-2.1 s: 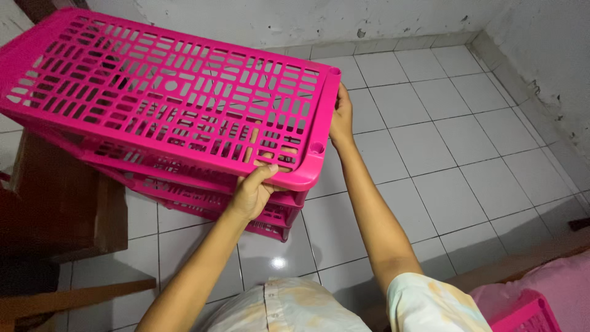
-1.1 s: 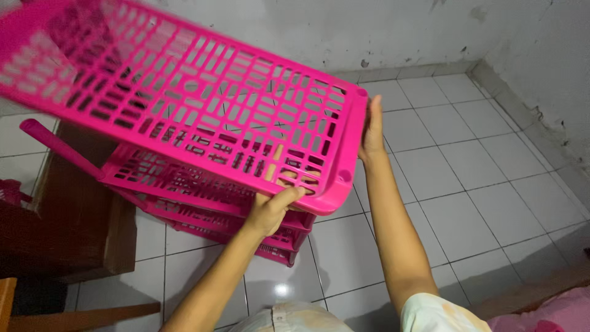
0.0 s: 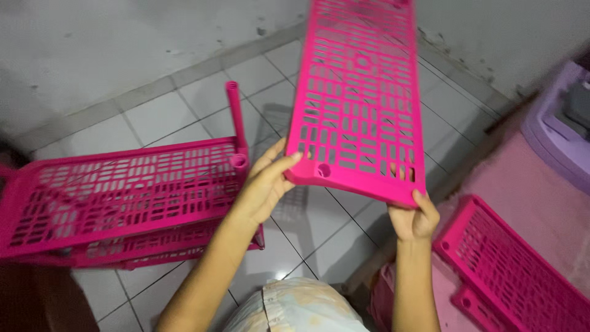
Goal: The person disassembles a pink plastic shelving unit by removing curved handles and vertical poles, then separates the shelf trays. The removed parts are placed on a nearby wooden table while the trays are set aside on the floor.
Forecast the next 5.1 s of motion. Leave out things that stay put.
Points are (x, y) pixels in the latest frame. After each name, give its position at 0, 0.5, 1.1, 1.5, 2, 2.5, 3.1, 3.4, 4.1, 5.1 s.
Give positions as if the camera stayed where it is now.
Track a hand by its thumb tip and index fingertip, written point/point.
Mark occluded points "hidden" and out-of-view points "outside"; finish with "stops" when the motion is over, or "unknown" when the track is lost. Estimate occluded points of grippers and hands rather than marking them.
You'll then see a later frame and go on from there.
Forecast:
pink perforated shelf tray: (360, 88) (498, 186) (551, 263) (555, 261) (511, 258) stops
pink plastic shelving unit: (124, 201) (124, 201) (124, 201) (124, 201) (124, 201) (124, 201) (124, 201) (124, 201) (141, 200) (152, 212)
pink plastic pole: (241, 169) (241, 169) (241, 169) (241, 169) (241, 169) (241, 169) (262, 186) (265, 184) (257, 179) (219, 180)
pink plastic pole: (237, 115) (237, 115) (237, 115) (237, 115) (237, 115) (237, 115) (237, 115) (237, 115) (237, 115) (268, 127)
left hand: (293, 157)/(296, 138) (376, 185)/(366, 166) (385, 191)/(383, 179) (376, 184)/(378, 173) (357, 217)/(365, 201) (226, 211)/(226, 202) (261, 225)/(246, 203) (259, 224)/(246, 200) (267, 232)/(246, 199) (250, 212)/(221, 199)
right hand: (417, 192)/(413, 165) (427, 243)/(450, 237) (468, 251)/(476, 260) (466, 237)/(477, 254) (330, 204)/(356, 179) (241, 206)/(251, 172) (247, 202)/(256, 208) (248, 197)/(255, 205) (243, 196)/(248, 194) (252, 146)/(259, 154)

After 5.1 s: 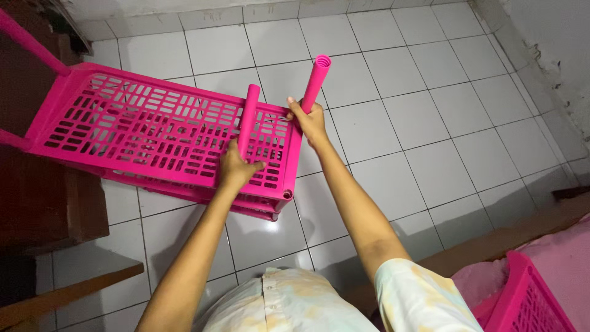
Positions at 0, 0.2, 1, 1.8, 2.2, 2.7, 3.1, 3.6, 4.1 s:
pink plastic shelving unit: (173, 132) (170, 131) (175, 130) (177, 135) (179, 134) (194, 132) (203, 140) (210, 140) (232, 154)
pink plastic pole: (247, 123) (246, 122) (246, 119) (248, 121) (243, 119) (205, 121) (91, 158) outside (58, 187)
pink plastic pole: (313, 86) (313, 83) (318, 82) (312, 92) (313, 76) (221, 136) (123, 167) (35, 212) (89, 192)
left hand: (265, 165)/(242, 142) (263, 164)/(242, 145) (265, 163)/(244, 147) (267, 163)/(247, 146) (263, 145)/(253, 147) (234, 150)/(232, 141) (155, 188)/(136, 178) (86, 211)/(62, 211) (129, 207)/(117, 194)
right hand: (290, 101)/(293, 112) (288, 94)/(298, 113) (294, 92)/(300, 111) (290, 101)/(303, 117) (304, 88)/(299, 93) (240, 148)/(238, 133) (238, 193)/(217, 173) (269, 182)/(237, 158) (298, 189)/(277, 171)

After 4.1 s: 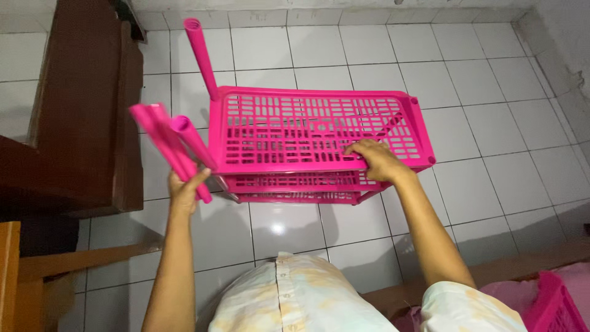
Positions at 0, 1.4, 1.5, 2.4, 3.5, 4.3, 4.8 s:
pink plastic shelving unit: (318, 132) (340, 139) stops
pink plastic pole: (160, 143) (195, 168) (198, 174) (203, 176) (169, 166) (193, 150) (185, 146)
pink plastic pole: (180, 152) (184, 149) (185, 147) (190, 148) (188, 165) (210, 154) (205, 152)
pink plastic pole: (195, 144) (224, 162) (226, 162) (239, 166) (199, 152) (223, 142) (217, 140)
pink plastic pole: (203, 60) (203, 60) (203, 60) (203, 60) (203, 60) (212, 82) (208, 82)
left hand: (207, 171)/(196, 158) (228, 188)/(219, 176) (230, 189)/(222, 178) (232, 193)/(226, 182) (207, 171)/(212, 161) (225, 157)/(228, 151) (223, 157)/(222, 151)
right hand: (367, 174)/(348, 154) (206, 168)/(213, 174) (204, 171)/(217, 178) (211, 166)/(221, 179) (211, 149)/(241, 117) (203, 97)/(217, 114) (201, 92)/(211, 109)

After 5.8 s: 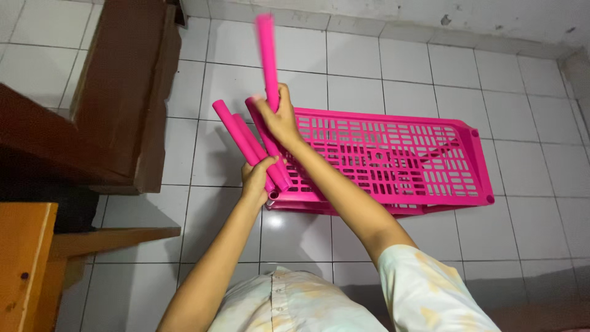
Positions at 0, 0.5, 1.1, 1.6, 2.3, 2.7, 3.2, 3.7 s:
pink plastic pole: (241, 142) (186, 177) outside outside outside outside outside outside
pink plastic pole: (258, 149) (206, 177) outside outside outside outside outside outside
pink plastic pole: (269, 140) (223, 151) outside hidden hidden hidden hidden hidden
pink plastic pole: (269, 66) (205, 137) outside outside outside outside outside outside
left hand: (274, 157)/(272, 152) (237, 184)/(234, 168) outside/(35, 303) outside outside outside outside outside
right hand: (261, 97)/(268, 93) (234, 167)/(233, 138) outside outside outside outside outside outside

